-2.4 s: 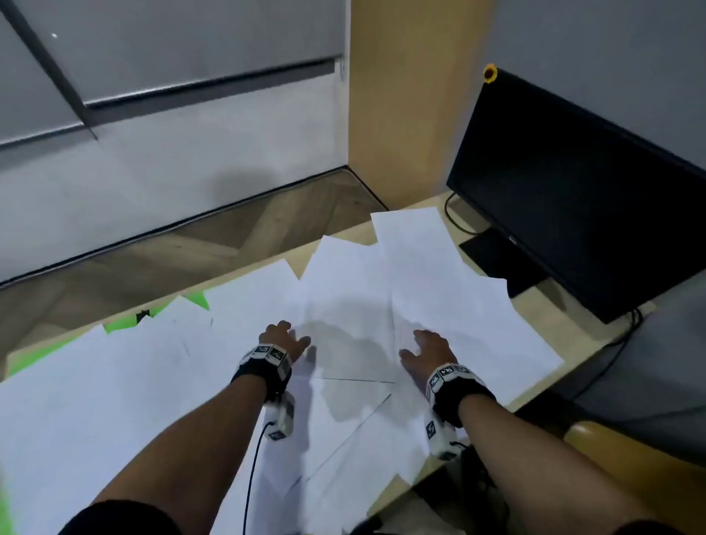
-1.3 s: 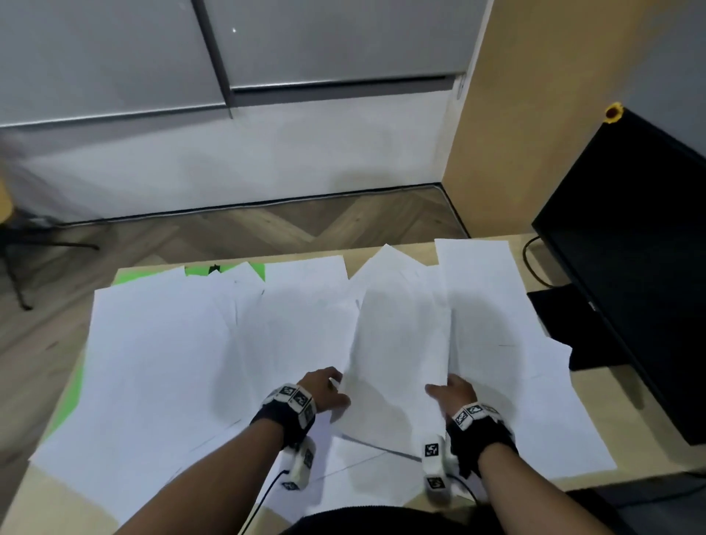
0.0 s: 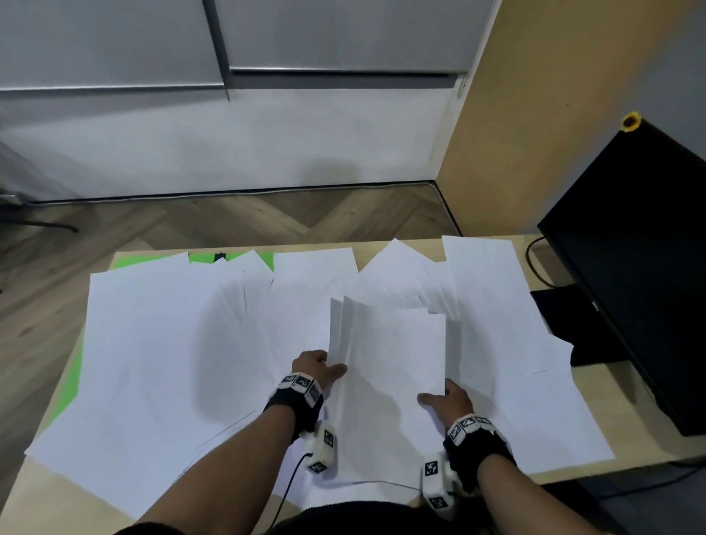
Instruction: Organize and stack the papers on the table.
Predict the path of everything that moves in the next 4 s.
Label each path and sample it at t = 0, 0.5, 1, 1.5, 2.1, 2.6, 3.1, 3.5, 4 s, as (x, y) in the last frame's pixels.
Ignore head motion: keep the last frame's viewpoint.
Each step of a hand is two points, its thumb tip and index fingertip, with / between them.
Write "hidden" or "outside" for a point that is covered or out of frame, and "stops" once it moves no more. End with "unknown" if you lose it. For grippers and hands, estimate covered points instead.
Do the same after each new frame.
stack of white paper sheets: (386, 392) (362, 389) (355, 357) (364, 283) (358, 302) (392, 374) (391, 389) (396, 390) (392, 380)
left hand: (344, 367)/(330, 369) (308, 355)/(308, 365) (308, 364)/(313, 358) (323, 299)/(318, 283) (335, 342)/(333, 328) (299, 374)/(298, 374) (308, 392)/(286, 383) (299, 392)/(263, 372) (295, 398)/(262, 374)
right hand: (419, 400)/(425, 393) (402, 401)/(402, 391) (381, 381)/(391, 357) (396, 304)/(408, 287) (384, 320)/(394, 310) (424, 378)/(426, 370) (424, 391)/(422, 387) (427, 390)/(429, 386) (422, 386)/(424, 385)

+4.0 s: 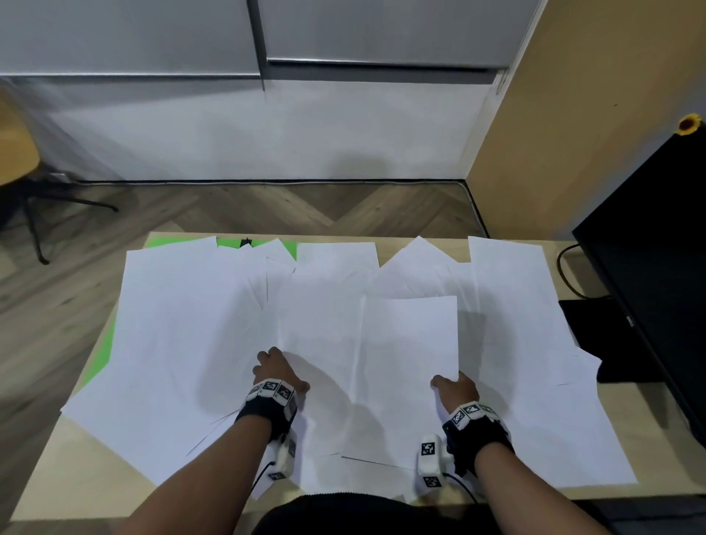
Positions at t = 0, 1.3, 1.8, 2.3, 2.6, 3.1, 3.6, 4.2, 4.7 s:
stack of white paper sheets: (406, 377) (369, 381) (372, 370) (397, 371) (435, 391) (411, 396) (398, 390) (411, 327) (415, 271)
left hand: (308, 386)/(279, 359) (347, 363)/(323, 356) (326, 356)/(331, 342) (352, 363)/(343, 349) (345, 372)/(312, 359) (349, 371)/(338, 371) (343, 334)/(343, 360) (379, 315)/(383, 302) (372, 276)/(366, 257)
right hand: (436, 386)/(438, 386) (414, 385)/(413, 366) (417, 380)/(430, 364) (435, 366)/(435, 364) (472, 392)/(470, 392) (451, 390)/(451, 391) (434, 396)/(439, 395) (430, 364)/(436, 352) (442, 296)/(451, 285)

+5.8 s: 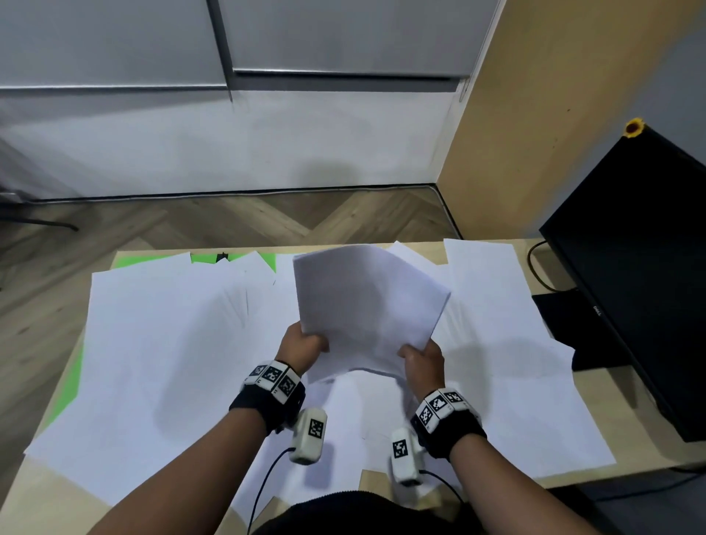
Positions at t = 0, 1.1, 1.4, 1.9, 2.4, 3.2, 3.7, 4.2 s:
stack of white paper sheets: (366, 311) (342, 330) (335, 379) (352, 393) (436, 362) (533, 367) (524, 370) (529, 378)
few white paper sheets: (489, 295) (489, 295) (489, 295) (489, 295) (489, 295) (489, 295) (489, 295) (511, 299)
left hand: (326, 348)/(328, 340) (285, 385)/(293, 380) (313, 397)/(311, 394) (326, 394)/(324, 385) (410, 357)/(408, 350) (478, 355)/(464, 336) (463, 339)/(432, 330) (490, 345)/(471, 340)
right hand: (403, 352)/(401, 341) (372, 388)/(371, 382) (381, 413)/(377, 401) (374, 408)/(376, 399) (459, 367)/(458, 374) (563, 370)/(553, 377) (553, 373)/(547, 380) (554, 384)/(552, 387)

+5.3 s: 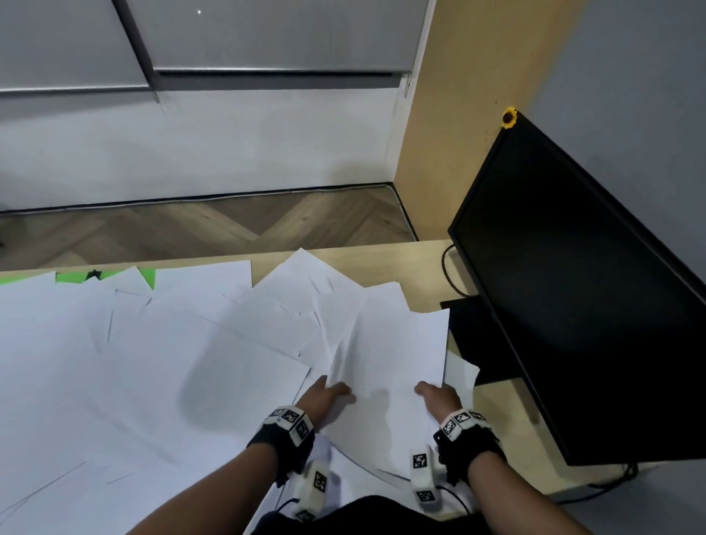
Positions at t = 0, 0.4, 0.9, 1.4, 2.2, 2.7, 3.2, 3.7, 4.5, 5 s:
stack of white paper sheets: (388, 386) (395, 369) (396, 393) (409, 395) (423, 400) (422, 402) (422, 400) (423, 398) (414, 399) (423, 407)
few white paper sheets: (351, 309) (351, 309) (351, 309) (351, 309) (351, 309) (365, 324) (374, 322) (365, 299) (386, 398) hidden
left hand: (351, 401)/(342, 390) (356, 381)/(358, 360) (343, 384)/(336, 364) (347, 350)/(314, 346) (354, 357)/(317, 345) (350, 356)/(338, 350) (347, 344)/(341, 337) (338, 296)/(325, 287) (332, 354)/(335, 337) (384, 384)/(375, 353)
right hand: (418, 388)/(422, 398) (431, 375)/(434, 394) (428, 399)/(429, 394) (438, 397)/(438, 393) (453, 396)/(452, 398) (452, 398)/(452, 401) (454, 403)/(455, 402) (456, 403)/(454, 398) (460, 381)/(460, 392) (448, 412)/(453, 397)

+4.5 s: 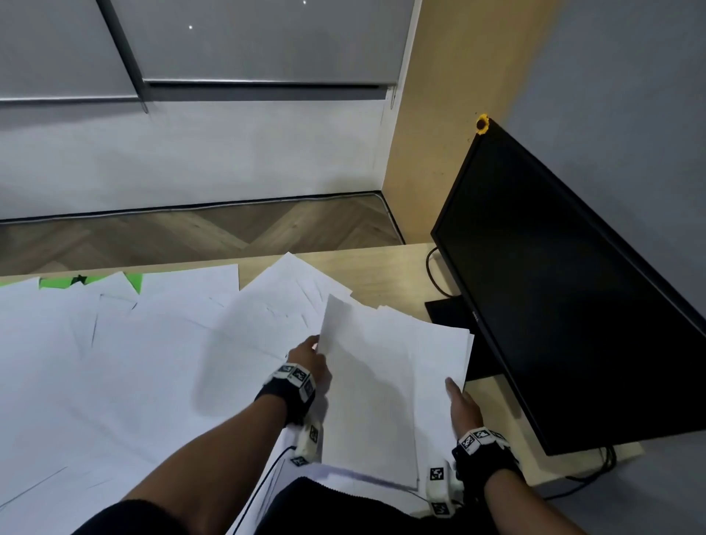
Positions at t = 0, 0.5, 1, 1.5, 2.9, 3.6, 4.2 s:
stack of white paper sheets: (399, 397) (408, 405) (399, 349) (341, 370) (241, 416) (230, 430) (230, 416)
left hand: (318, 354)/(321, 337) (369, 382)/(361, 352) (365, 368)/(350, 357) (302, 356)/(298, 348) (114, 410)/(78, 395) (108, 382)/(99, 389) (75, 396)/(93, 387)
right hand: (444, 378)/(445, 390) (433, 409)/(438, 395) (422, 368)/(427, 357) (365, 379)/(367, 362) (276, 426)/(283, 407) (253, 440)/(272, 428) (260, 428)/(261, 428)

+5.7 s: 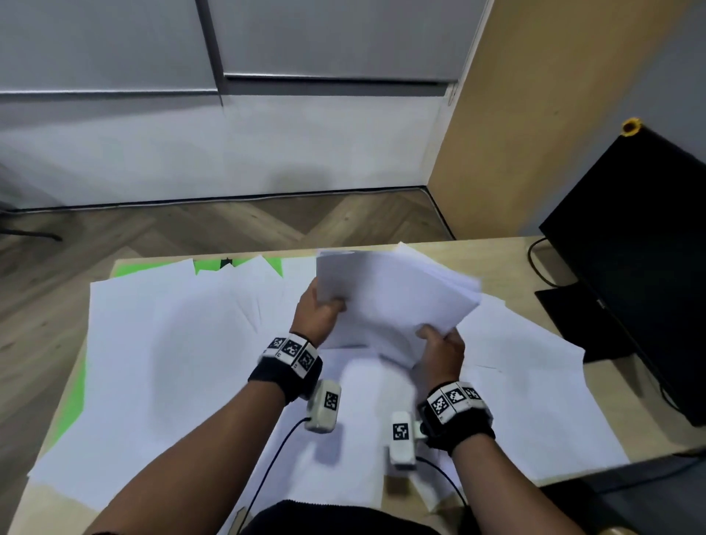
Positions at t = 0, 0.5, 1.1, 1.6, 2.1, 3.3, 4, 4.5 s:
stack of white paper sheets: (392, 306) (389, 305) (387, 309) (386, 303) (385, 378) (391, 381) (374, 382) (352, 382)
white paper sheet: hidden hidden hidden hidden (309, 350) (315, 328) (313, 363) hidden
left hand: (345, 307)/(345, 289) (345, 318)/(345, 305) (340, 336)/(338, 329) (346, 344)/(342, 341) (292, 368)/(282, 358) (298, 357)/(294, 356) (300, 363)/(298, 356) (315, 372)/(319, 354)
right hand: (416, 326)/(422, 323) (401, 339)/(408, 329) (390, 347)/(401, 342) (395, 361)/(400, 347) (419, 403)/(416, 384) (421, 407)/(420, 399) (406, 399)/(409, 392) (385, 401)/(394, 383)

